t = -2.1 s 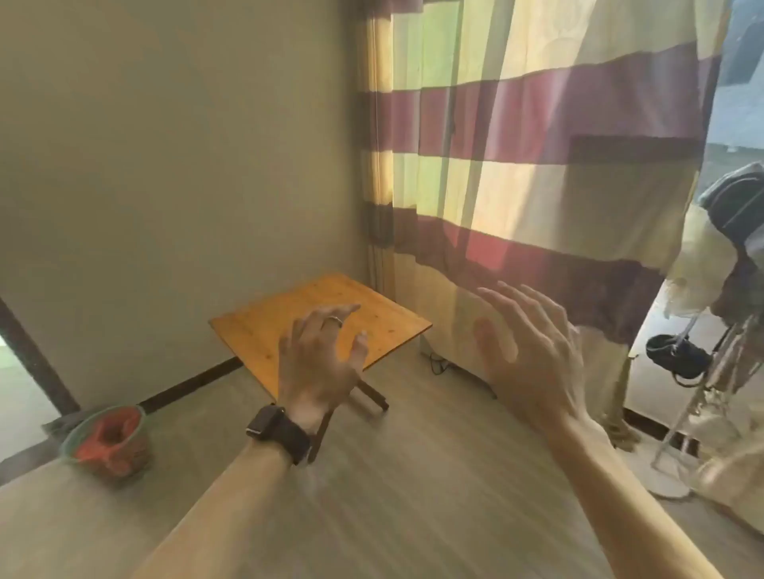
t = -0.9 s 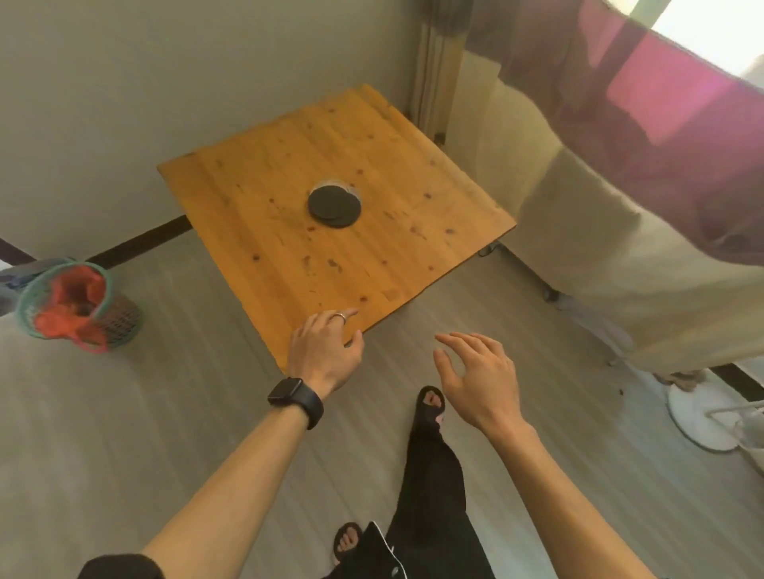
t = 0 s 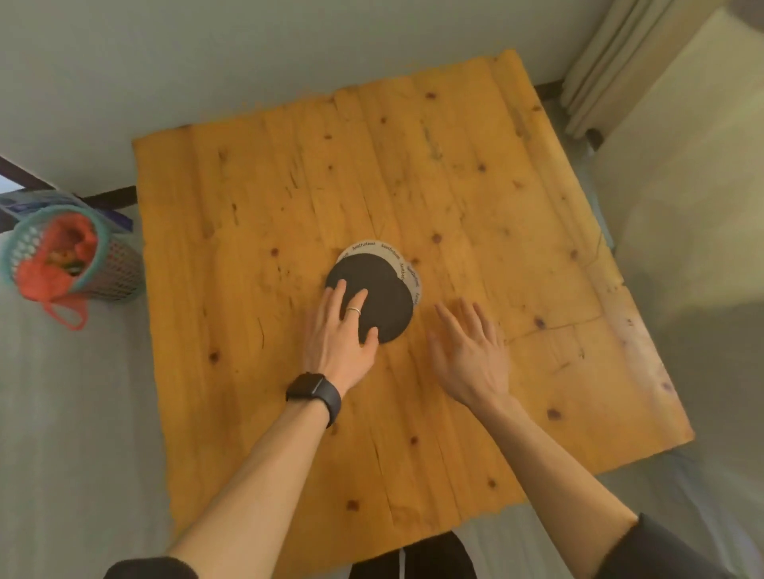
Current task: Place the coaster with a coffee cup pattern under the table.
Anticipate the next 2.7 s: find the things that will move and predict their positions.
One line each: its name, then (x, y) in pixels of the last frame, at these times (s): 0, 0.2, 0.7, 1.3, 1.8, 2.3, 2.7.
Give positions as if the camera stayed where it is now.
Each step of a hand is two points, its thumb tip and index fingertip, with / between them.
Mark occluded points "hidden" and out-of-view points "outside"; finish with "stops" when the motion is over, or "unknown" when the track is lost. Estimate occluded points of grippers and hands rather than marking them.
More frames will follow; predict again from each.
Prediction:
brown coffee cup coaster: (361, 286) (363, 287) (366, 259) (387, 360) (438, 466) stops
left hand: (373, 328)/(360, 291) (373, 323)/(361, 286) (348, 279)/(351, 268) (343, 365)/(347, 349) (395, 460)/(395, 457) (403, 463)/(401, 465) (403, 463)/(402, 466)
right hand: (432, 334)/(439, 306) (432, 340)/(444, 306) (432, 340)/(443, 306) (432, 379)/(417, 381) (465, 459)/(473, 450) (479, 450)/(482, 448) (474, 455)/(484, 455)

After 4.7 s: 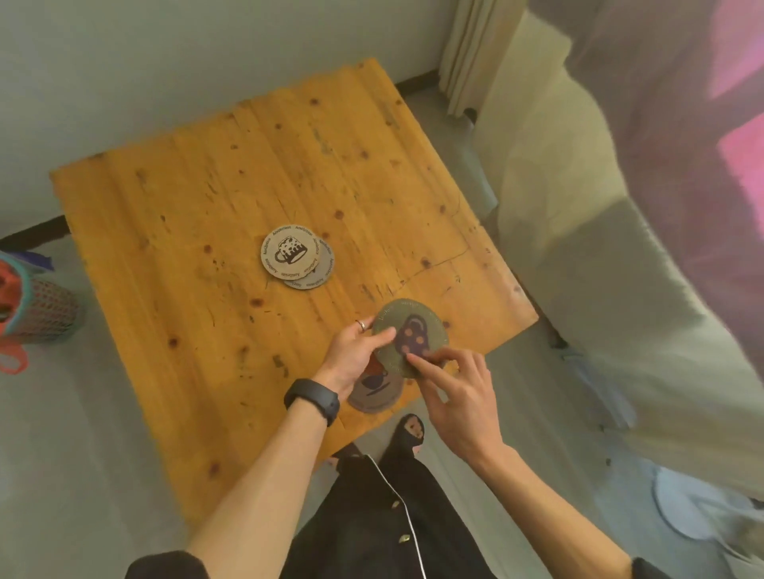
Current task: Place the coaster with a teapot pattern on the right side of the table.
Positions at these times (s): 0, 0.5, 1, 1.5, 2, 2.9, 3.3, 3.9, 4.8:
green polka-dot teapot coaster: (408, 338) (520, 344) (609, 265) (569, 214) (481, 166) (425, 180) stops
left hand: (394, 331)/(394, 322) (512, 322)/(511, 312) (590, 258)/(570, 258) (552, 220)/(535, 227) (473, 184)/(470, 194) (437, 195)/(439, 197) (437, 196)/(439, 201) (441, 195)/(427, 199) (352, 249)/(333, 280)
right hand: (423, 376)/(412, 354) (556, 362)/(551, 347) (641, 257)/(641, 253) (596, 198)/(588, 194) (490, 139)/(484, 142) (412, 162)/(408, 165) (413, 161)/(410, 162) (415, 157)/(410, 162) (312, 227)/(295, 217)

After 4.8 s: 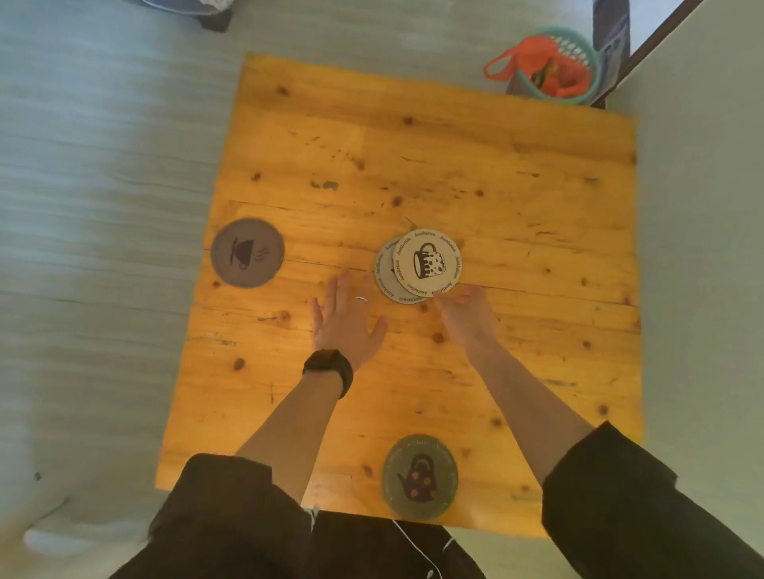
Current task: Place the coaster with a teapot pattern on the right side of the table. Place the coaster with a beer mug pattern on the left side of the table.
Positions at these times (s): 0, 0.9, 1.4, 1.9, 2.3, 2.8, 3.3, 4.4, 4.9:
beige beer mug coaster: (427, 263) (491, 345) outside outside outside (741, 377) (678, 304) (592, 299) (593, 299)
left hand: (384, 314)/(366, 273) (402, 336)/(392, 328) (676, 545)/(662, 527) outside outside/(740, 495) (713, 385)/(683, 367) (673, 334)/(652, 339) (590, 328)/(585, 331) (594, 329)/(580, 326)
right hand: (435, 288)/(461, 286) (490, 375)/(505, 362) outside outside outside outside (682, 279)/(684, 267) (593, 276)/(588, 270) (593, 274)/(590, 265)

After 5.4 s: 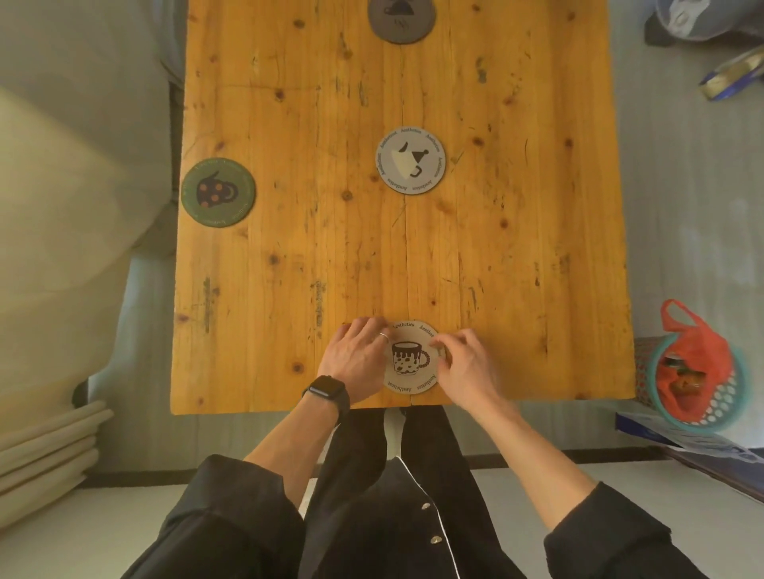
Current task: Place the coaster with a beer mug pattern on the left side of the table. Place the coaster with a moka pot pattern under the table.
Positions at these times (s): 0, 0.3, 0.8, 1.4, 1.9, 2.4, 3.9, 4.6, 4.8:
gray moka pot coaster: (411, 160) (411, 160) (410, 158) (440, 234) (537, 354) (677, 391) (650, 144) (586, 168) (581, 169)
left hand: (380, 356)/(390, 332) (385, 250)/(375, 219) (382, 217)/(357, 180) (386, 198)/(377, 207) (511, 336)/(492, 334) (664, 381)/(633, 371) (627, 167)/(611, 180) (583, 197)/(586, 199) (574, 198)/(578, 199)
right hand: (438, 360)/(431, 339) (430, 256)/(445, 238) (404, 168)/(454, 163) (458, 243)/(472, 228) (562, 372)/(569, 362) (693, 428)/(701, 415) (675, 106)/(675, 103) (583, 138)/(579, 135) (577, 141)/(575, 138)

